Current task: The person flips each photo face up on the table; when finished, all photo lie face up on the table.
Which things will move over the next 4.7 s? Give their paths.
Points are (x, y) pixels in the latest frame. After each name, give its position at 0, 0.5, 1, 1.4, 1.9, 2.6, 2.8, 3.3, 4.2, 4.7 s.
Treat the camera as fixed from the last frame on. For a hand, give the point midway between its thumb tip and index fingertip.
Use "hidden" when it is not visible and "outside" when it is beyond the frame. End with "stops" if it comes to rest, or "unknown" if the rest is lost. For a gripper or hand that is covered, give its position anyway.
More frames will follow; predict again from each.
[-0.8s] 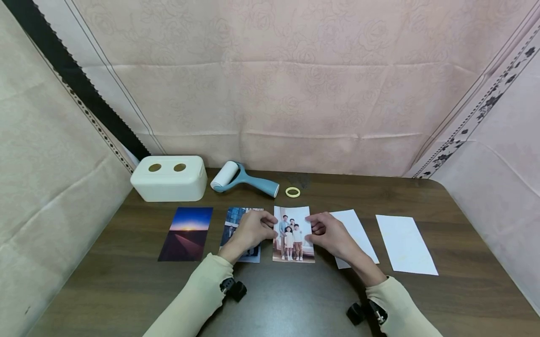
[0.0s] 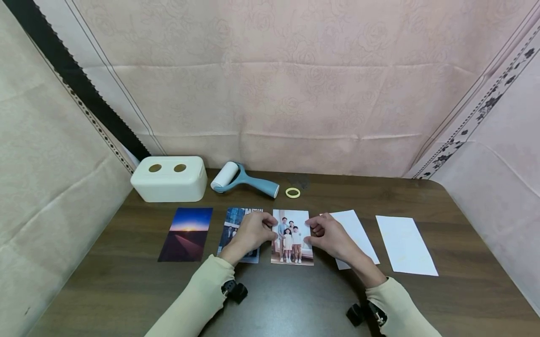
left hand: (275, 231) (291, 225) (321, 230) (337, 237) (349, 251) (350, 254) stops
right hand: (304, 233) (314, 219) (340, 210) (354, 214) (362, 221) (363, 228) (363, 229) (366, 232) stops

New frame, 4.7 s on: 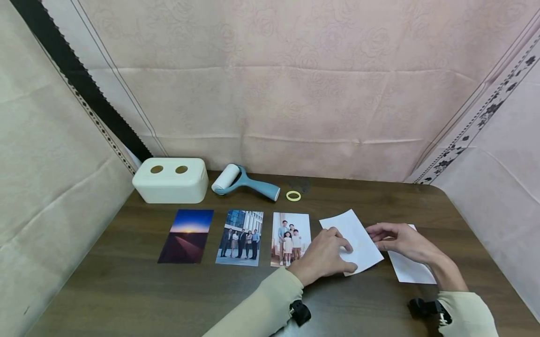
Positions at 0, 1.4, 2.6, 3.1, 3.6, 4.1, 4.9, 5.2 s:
pink sky photo with silhouettes: (352, 242) (344, 241) (342, 227) (341, 233) (342, 237) (342, 240) stops
left hand: (352, 260) (344, 231) (324, 216) (325, 224) (324, 228) (325, 234) stops
right hand: (368, 237) (348, 235) (353, 226) (353, 229) (353, 233) (351, 236) (351, 239) (351, 241)

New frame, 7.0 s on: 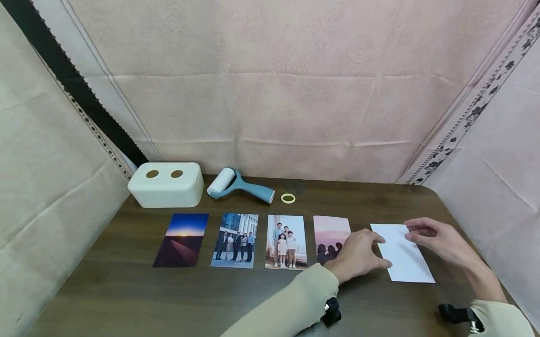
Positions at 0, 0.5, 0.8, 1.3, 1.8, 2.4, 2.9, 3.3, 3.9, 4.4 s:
red autumn forest photo: (402, 252) (402, 252) (402, 253) (402, 251) (402, 251) (405, 252) (405, 248) (398, 249) (392, 248) (390, 248)
left hand: (386, 253) (397, 265) (396, 268) (395, 269) (395, 266) (396, 268) (396, 259) (397, 243) (398, 246) (392, 242)
right hand: (403, 231) (410, 238) (413, 241) (413, 243) (422, 249) (423, 250) (419, 243) (409, 242) (403, 243) (399, 243)

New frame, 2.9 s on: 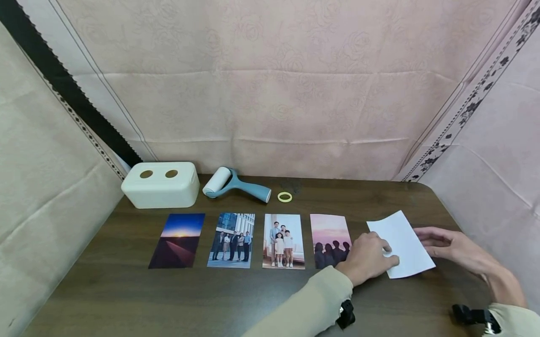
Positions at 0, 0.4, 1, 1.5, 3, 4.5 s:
red autumn forest photo: (402, 245) (395, 246) (389, 245) (387, 246) (387, 241) (384, 246)
left hand: (393, 256) (394, 241) (395, 243) (389, 240) (370, 238) (365, 244)
right hand: (416, 240) (406, 239) (399, 240) (396, 240) (394, 230) (387, 236)

